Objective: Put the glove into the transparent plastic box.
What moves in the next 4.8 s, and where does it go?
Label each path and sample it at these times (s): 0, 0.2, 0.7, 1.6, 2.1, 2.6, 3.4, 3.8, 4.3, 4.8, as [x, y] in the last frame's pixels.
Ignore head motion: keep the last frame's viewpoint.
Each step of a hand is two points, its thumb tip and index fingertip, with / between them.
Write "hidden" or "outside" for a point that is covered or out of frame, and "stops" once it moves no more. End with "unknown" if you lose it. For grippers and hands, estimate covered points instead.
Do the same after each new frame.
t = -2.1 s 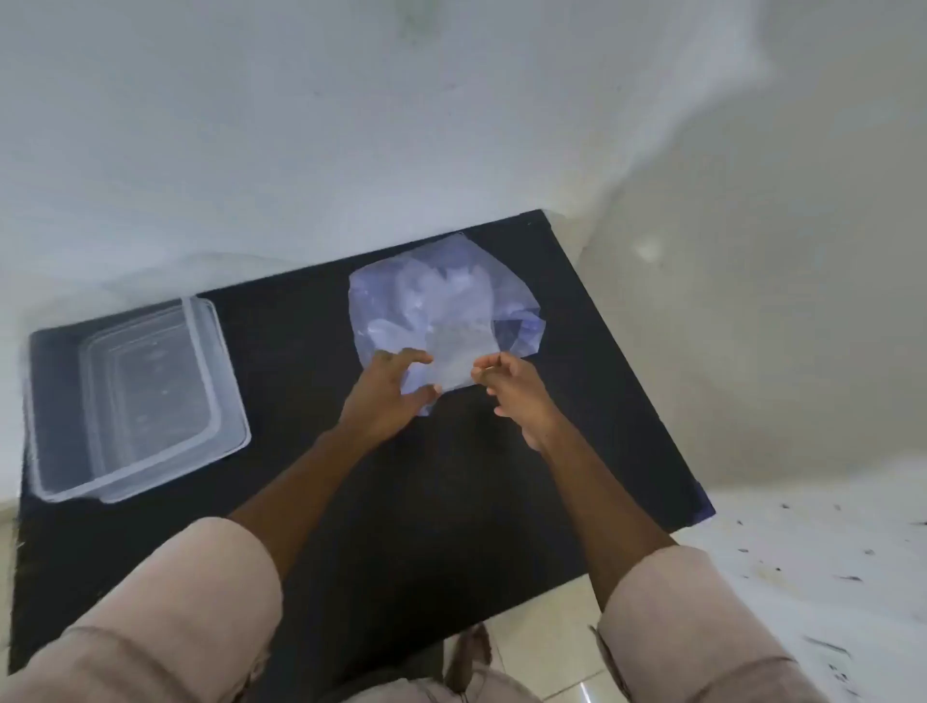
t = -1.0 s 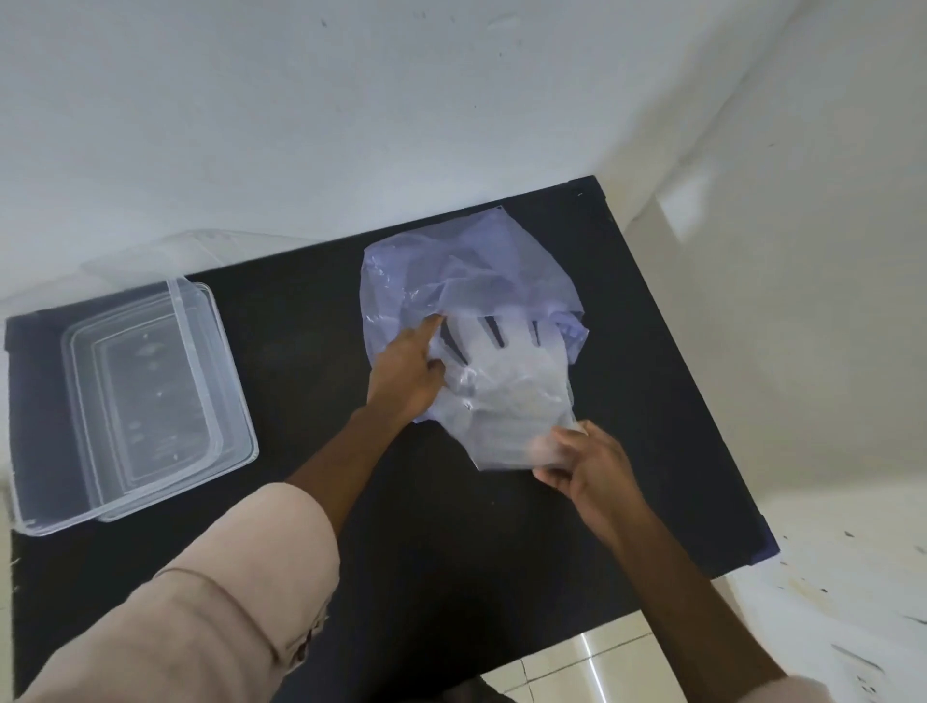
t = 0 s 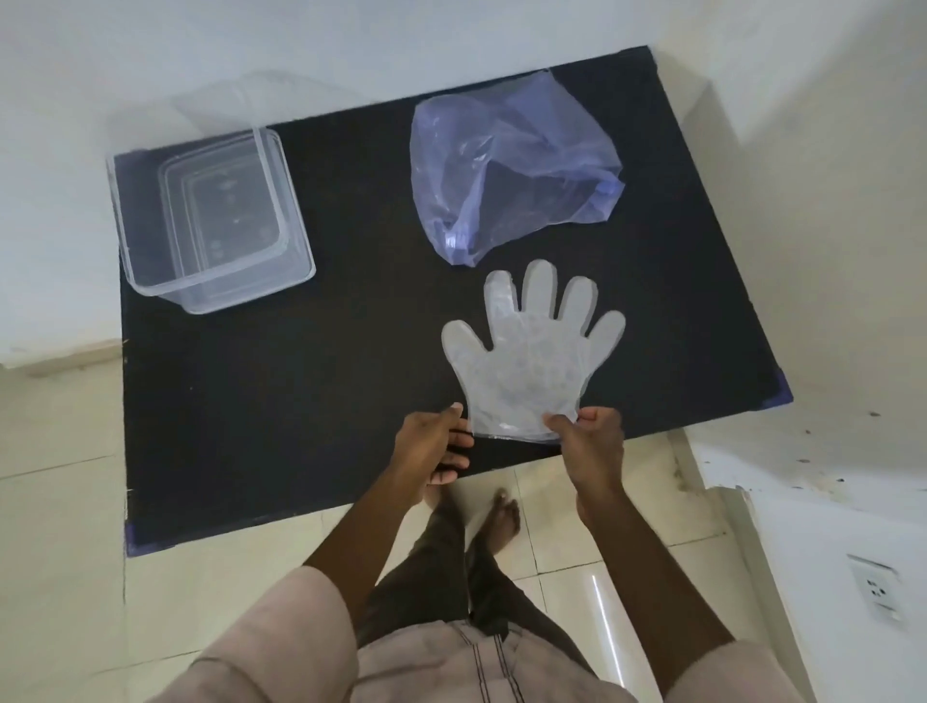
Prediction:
transparent plastic glove: [533, 359] [532, 361] [532, 356] [528, 353] [530, 353] [531, 355] [569, 338] [607, 289] [622, 241] [650, 251]
left hand: [457, 407]/[470, 431] [465, 411]/[467, 430] [456, 417]/[458, 433] [466, 383]/[471, 393] [506, 495]/[488, 429] [509, 479]/[499, 415] [506, 483]/[501, 413] [505, 484]/[500, 414] [508, 456]/[517, 403] [640, 191]/[641, 157]
right hand: [548, 414]/[574, 416] [536, 419]/[561, 404] [491, 423]/[502, 418] [503, 411]/[511, 408] [515, 401]/[517, 407] [514, 402]/[520, 406] [601, 279]/[602, 277] [644, 207]/[650, 203] [679, 144]/[677, 145] [666, 168]/[667, 165]

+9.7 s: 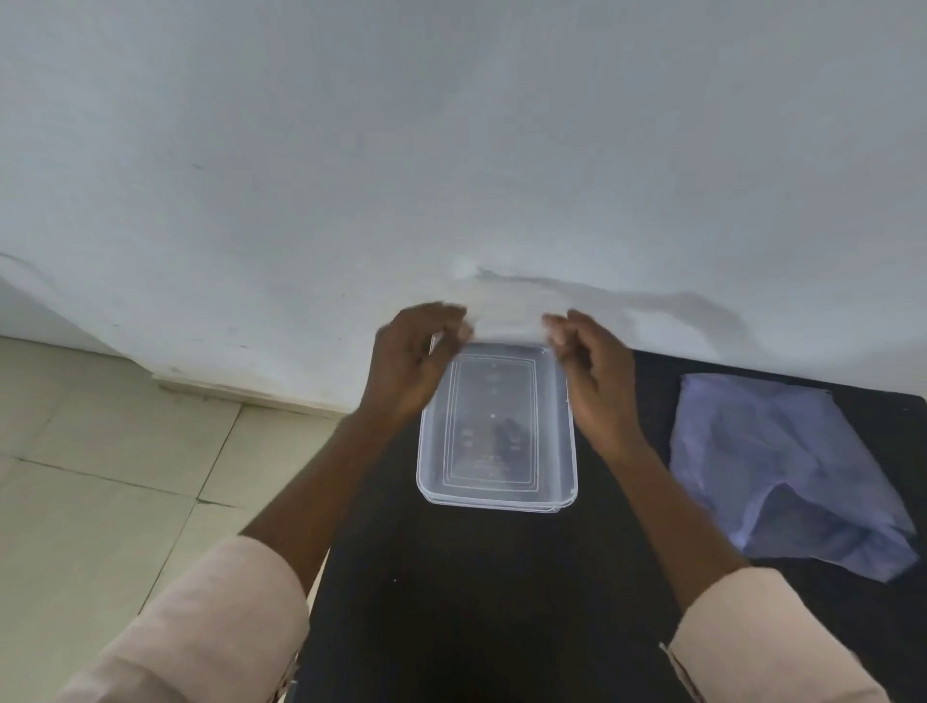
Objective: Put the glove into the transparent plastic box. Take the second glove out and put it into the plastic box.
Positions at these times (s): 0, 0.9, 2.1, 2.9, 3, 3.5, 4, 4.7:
transparent plastic glove: [507, 307] [497, 412] [483, 412] stops
left hand: [465, 331]/[466, 327] [462, 451]/[455, 450] [612, 549]/[622, 538] outside outside outside outside outside
right hand: [564, 330]/[549, 337] [536, 457]/[531, 458] [682, 548]/[667, 541] outside outside outside outside outside

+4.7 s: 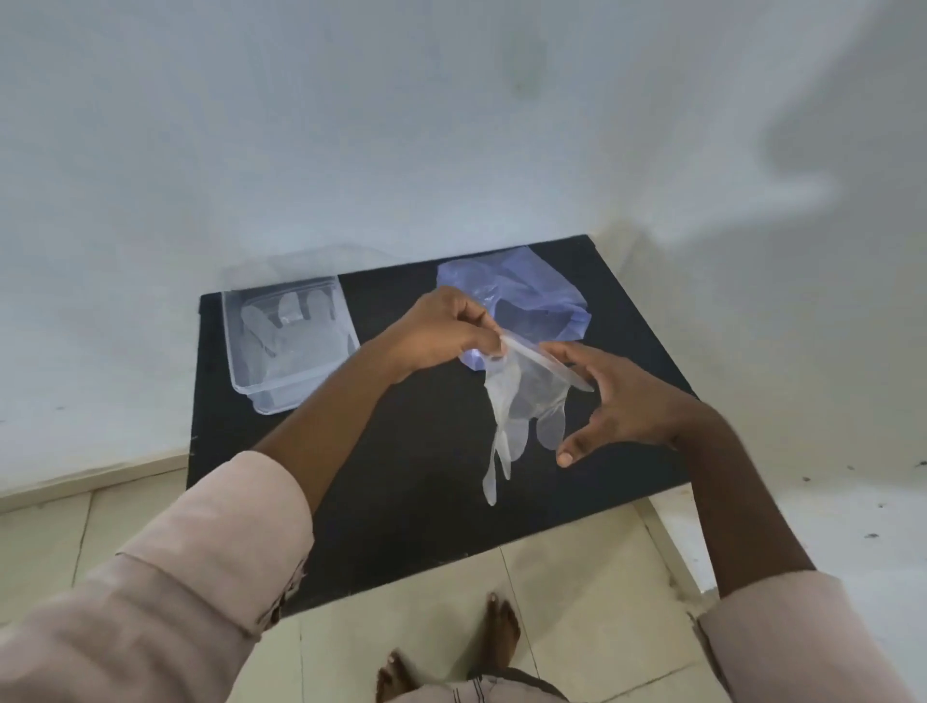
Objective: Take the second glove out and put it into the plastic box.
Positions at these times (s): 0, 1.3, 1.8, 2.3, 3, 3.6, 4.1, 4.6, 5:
transparent plastic glove: [526, 394] [516, 313] [531, 314] [518, 313] [488, 301] [485, 316] [466, 345] [386, 380] [308, 336]
left hand: [497, 347]/[495, 349] [416, 294]/[416, 283] [485, 284]/[481, 268] [467, 274]/[468, 272] [368, 274]/[369, 268] [465, 263]/[453, 234] [429, 270]/[431, 272] [310, 295]/[324, 300] [220, 262]/[237, 260]

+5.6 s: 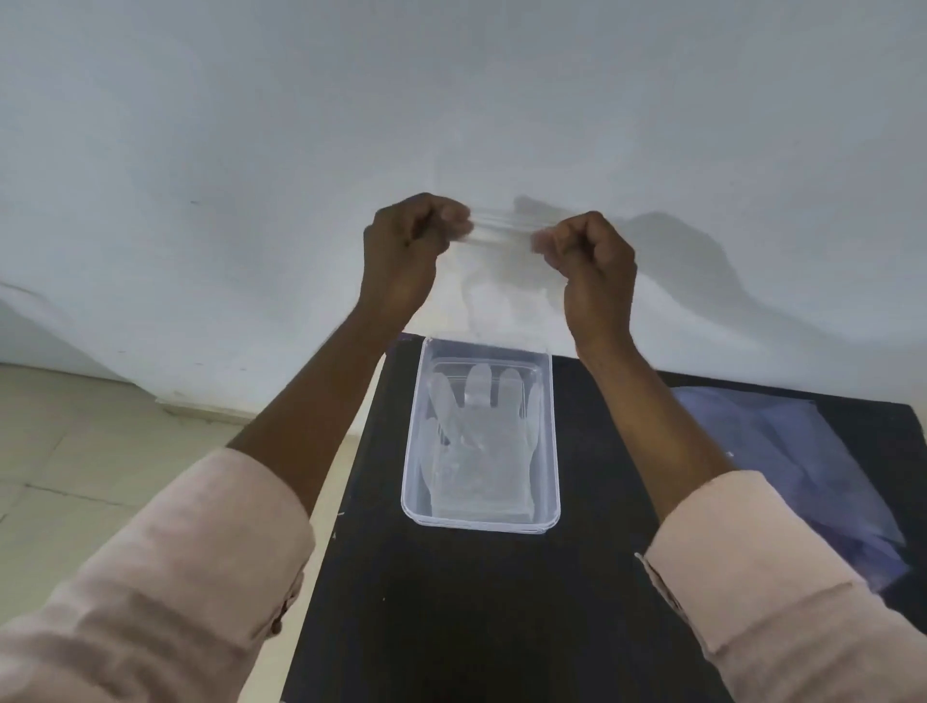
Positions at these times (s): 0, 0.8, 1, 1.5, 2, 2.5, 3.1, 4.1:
transparent plastic glove: [503, 268] [482, 401] [485, 414] [482, 434] [483, 450] [483, 450] [483, 450] [474, 442]
left hand: [440, 233]/[461, 232] [453, 452]/[450, 453] [454, 477]/[446, 472] [457, 491]/[453, 474] [442, 502]/[450, 463] [431, 545]/[438, 504] [418, 430]/[423, 410] [397, 413]/[401, 398]
right hand: [563, 248]/[550, 259] [515, 447]/[516, 456] [519, 471]/[515, 472] [526, 472]/[503, 452] [564, 593]/[547, 557] [588, 673]/[574, 630] [504, 423]/[495, 422] [467, 427]/[477, 417]

